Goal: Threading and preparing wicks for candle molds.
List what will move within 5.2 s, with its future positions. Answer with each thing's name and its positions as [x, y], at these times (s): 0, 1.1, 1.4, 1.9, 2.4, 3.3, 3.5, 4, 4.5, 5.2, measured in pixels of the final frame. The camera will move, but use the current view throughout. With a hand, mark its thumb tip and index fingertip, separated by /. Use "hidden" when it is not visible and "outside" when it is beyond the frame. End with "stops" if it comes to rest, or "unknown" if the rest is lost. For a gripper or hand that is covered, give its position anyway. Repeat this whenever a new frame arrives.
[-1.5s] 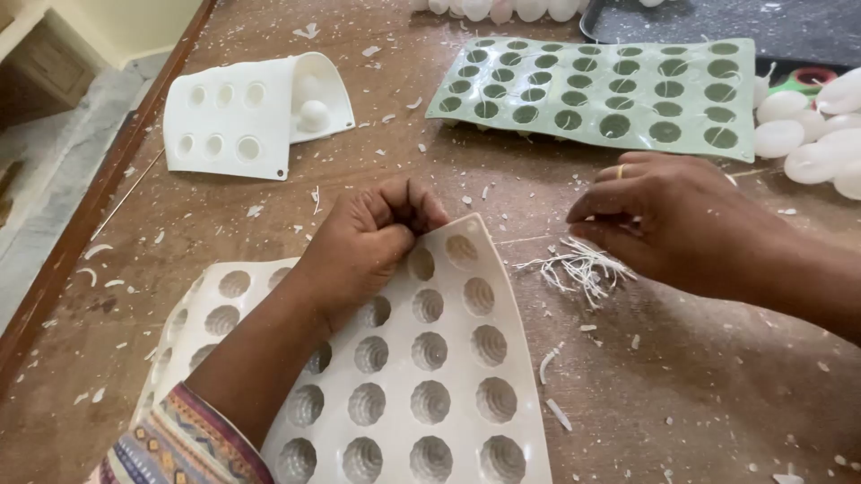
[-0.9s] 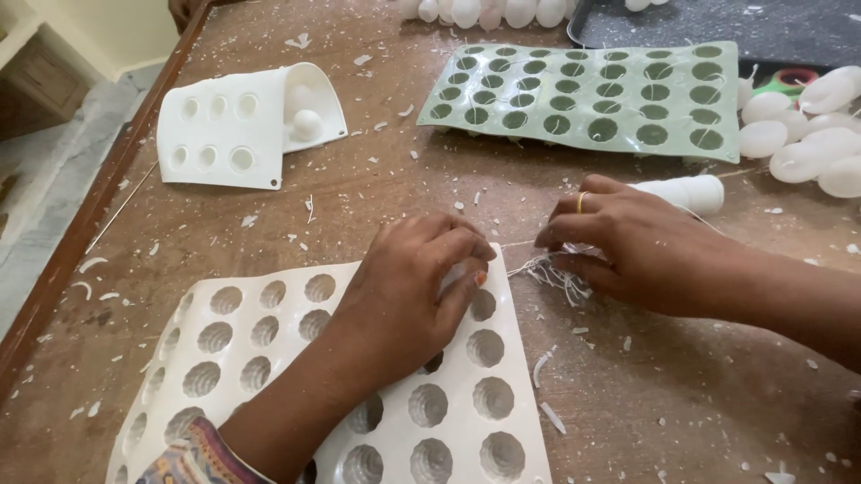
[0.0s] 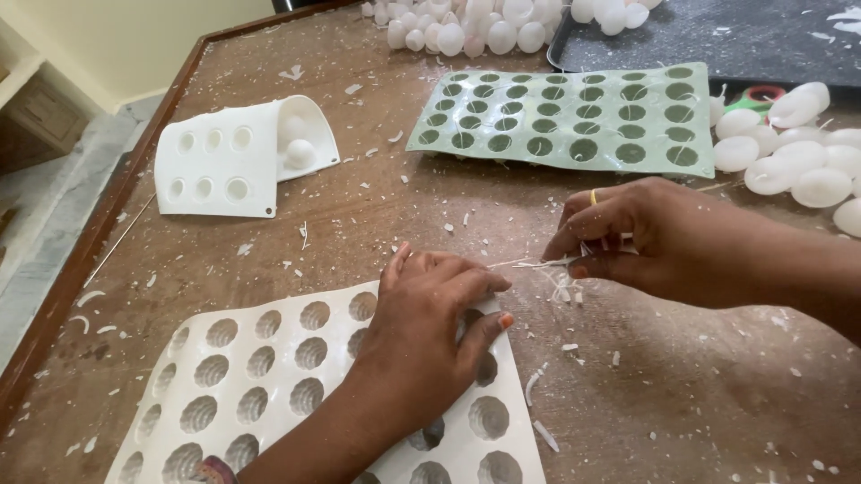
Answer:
long metal needle: hidden hidden hidden hidden [503, 354] [480, 377] [474, 383] hidden hidden hidden
bunch of cut white wicks: [558, 272] [581, 293] [565, 347] [560, 341] [569, 321] [568, 337] [569, 335] [571, 327] [574, 344] [573, 335]
left hand: [506, 323]/[501, 290] [507, 333]/[503, 329] [506, 333]/[497, 332] [496, 310]/[494, 316] [510, 299]/[501, 297] [536, 335]/[525, 333] [527, 317]/[520, 322] [520, 317]/[510, 318] [542, 302]/[509, 296] [525, 312]/[532, 296]
right hand: [569, 284]/[547, 269] [587, 248]/[579, 218] [549, 338]/[528, 342] [551, 332]/[551, 331] [584, 293]/[567, 286] [574, 313]/[573, 321] [580, 309]/[580, 324] [560, 280]/[532, 273] [554, 341]/[574, 322] [559, 313]/[574, 312]

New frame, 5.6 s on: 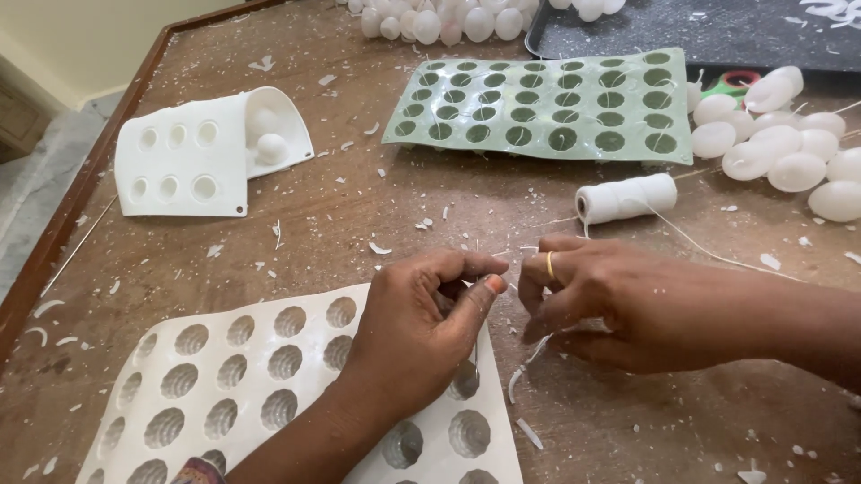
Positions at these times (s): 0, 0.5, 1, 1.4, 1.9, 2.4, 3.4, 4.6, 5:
long metal needle: [476, 343] [477, 320] [478, 295] [479, 275] [485, 347] [497, 311] [500, 314] [516, 315] [508, 332]
short white wick piece: hidden hidden hidden hidden [514, 279] [524, 266] [531, 256] [520, 254] [520, 247]
bunch of cut white wicks: [556, 310] [564, 288] [578, 287] [558, 297] stops
left hand: [493, 288]/[501, 278] [532, 332]/[514, 332] [474, 276]/[470, 293] [502, 304]/[497, 313] [495, 305]/[507, 299] [470, 286]/[493, 253] [506, 309]/[503, 275] [521, 327]/[526, 330] [510, 320]/[497, 264]
right hand: [553, 355]/[533, 349] [536, 329]/[546, 320] [558, 319]/[560, 312] [545, 303]/[495, 254] [539, 287]/[521, 289] [550, 266]/[535, 265] [558, 260]/[536, 258] [538, 268]/[523, 267] [542, 264]/[527, 262]

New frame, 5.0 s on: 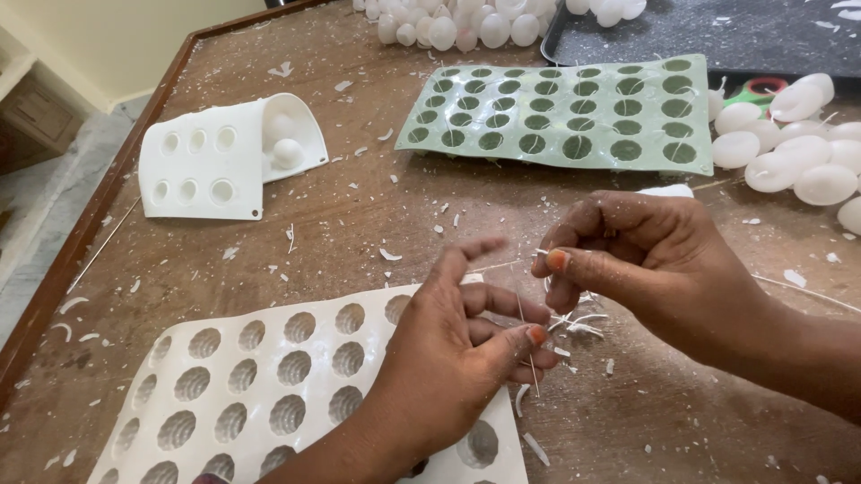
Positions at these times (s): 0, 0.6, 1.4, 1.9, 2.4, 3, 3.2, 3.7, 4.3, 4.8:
long metal needle: [527, 339] [517, 315] [498, 363] [504, 340] [533, 332] stops
short white wick piece: [542, 253] [535, 270] hidden hidden [541, 259] [536, 298] stops
left hand: [530, 326]/[518, 269] [560, 332]/[561, 309] [523, 295]/[526, 311] [512, 299]/[527, 305] [535, 320]/[535, 298] [527, 317]/[539, 310] stops
right hand: [565, 271]/[549, 268] [563, 281]/[545, 280] [561, 263]/[535, 218] [563, 284]/[560, 280] [566, 270]/[553, 262] [546, 288]/[544, 277] stops

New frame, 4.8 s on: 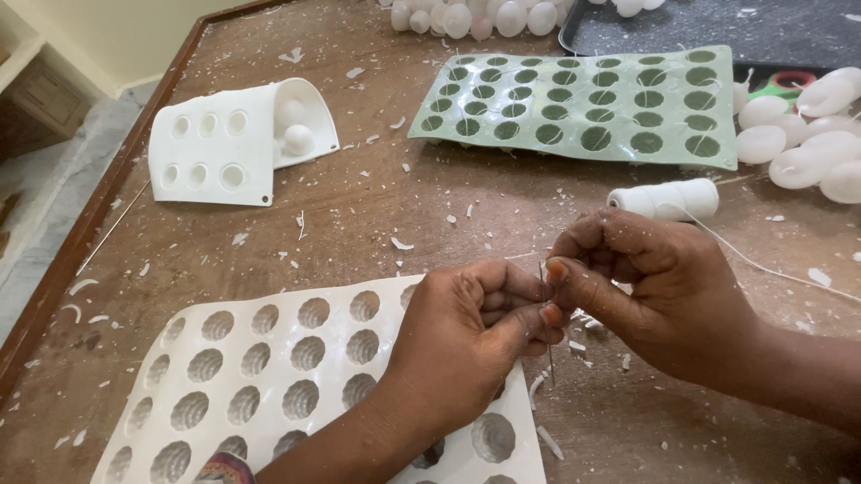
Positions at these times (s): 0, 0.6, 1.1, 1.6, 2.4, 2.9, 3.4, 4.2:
long metal needle: [546, 324] [526, 313] hidden hidden [544, 326] [547, 326] [547, 326] [545, 334]
short white wick piece: [550, 293] [554, 252] [540, 275] [545, 270] [552, 264] [549, 266] [549, 268] [564, 279]
left hand: [543, 312]/[555, 306] [518, 287]/[511, 239] [538, 284]/[542, 301] [541, 282]/[520, 323] [540, 304]/[519, 266] [539, 303]/[519, 266] [544, 303]/[523, 261] [554, 312]/[532, 267]
right hand: [560, 278]/[558, 270] [583, 261]/[568, 256] [567, 295]/[542, 274] [570, 292]/[545, 286] [573, 276]/[565, 269] [564, 278]/[556, 275] [568, 271]/[540, 261] [576, 260]/[566, 276]

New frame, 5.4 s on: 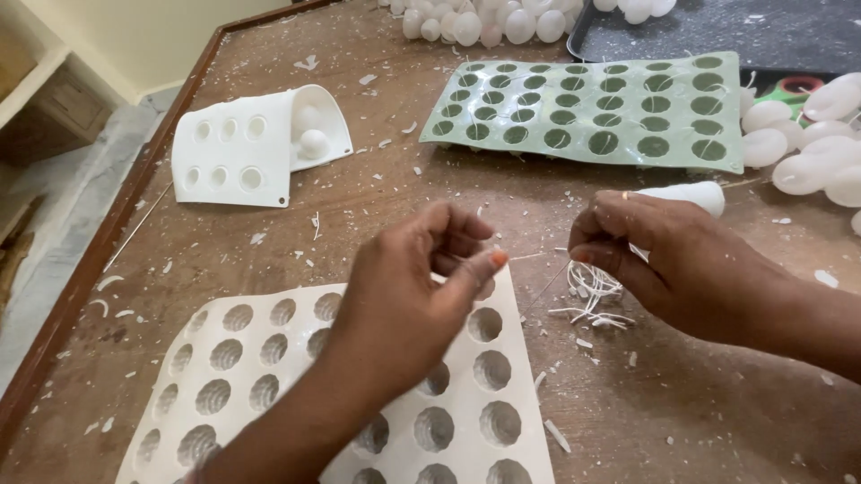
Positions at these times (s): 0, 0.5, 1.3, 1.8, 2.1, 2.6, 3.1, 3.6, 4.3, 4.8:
large white silicone mold with ridged cavities: [336, 393] [334, 401] [330, 401] [337, 395] [338, 380] [336, 374] [333, 381] [337, 382] [347, 374] [361, 375]
long metal needle: hidden [574, 187] [600, 277] [539, 258] [540, 252] [527, 276] [536, 289] [536, 289] [558, 295] [555, 293]
left hand: [494, 263]/[484, 249] [535, 327]/[477, 254] [486, 318]/[494, 283] [474, 284]/[464, 286] [468, 303]/[473, 275] [491, 289]/[489, 272] [489, 285]/[488, 269] [492, 287]/[491, 274] [501, 283]/[504, 267] [519, 288]/[525, 278]
right hand: [574, 262]/[580, 249] [637, 185]/[631, 198] [601, 263]/[559, 248] [587, 301]/[562, 288] [585, 298]/[564, 278] [602, 322]/[570, 296] [613, 324]/[582, 302] [613, 324]/[575, 298] [624, 326]/[596, 308] [574, 312]/[580, 301]

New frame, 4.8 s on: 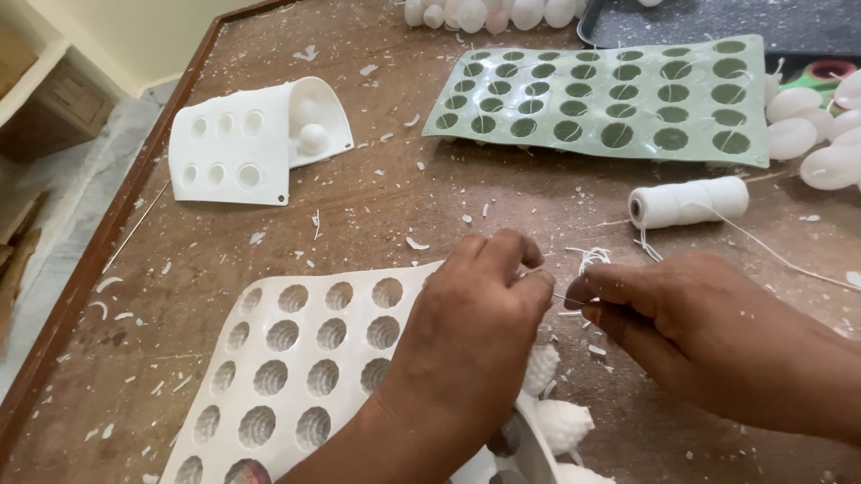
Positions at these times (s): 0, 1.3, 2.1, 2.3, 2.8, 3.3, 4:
large white silicone mold with ridged cavities: [357, 393] [359, 407] [351, 402] [351, 399] [383, 381] [389, 383] [394, 379]
long metal needle: [565, 298] [545, 299] [470, 264] [474, 314] [546, 302] hidden hidden
left hand: [525, 297]/[532, 286] [534, 330]/[499, 270] [523, 329]/[507, 277] [530, 316]/[528, 285] [586, 334]/[578, 328] [534, 306]/[504, 237] [590, 356]/[535, 259]
right hand: [585, 319]/[591, 306] [571, 322]/[555, 323] [546, 324]/[559, 342] [580, 301]/[566, 313] [582, 302]/[546, 314] [544, 327]/[557, 312] [568, 259]/[565, 253]

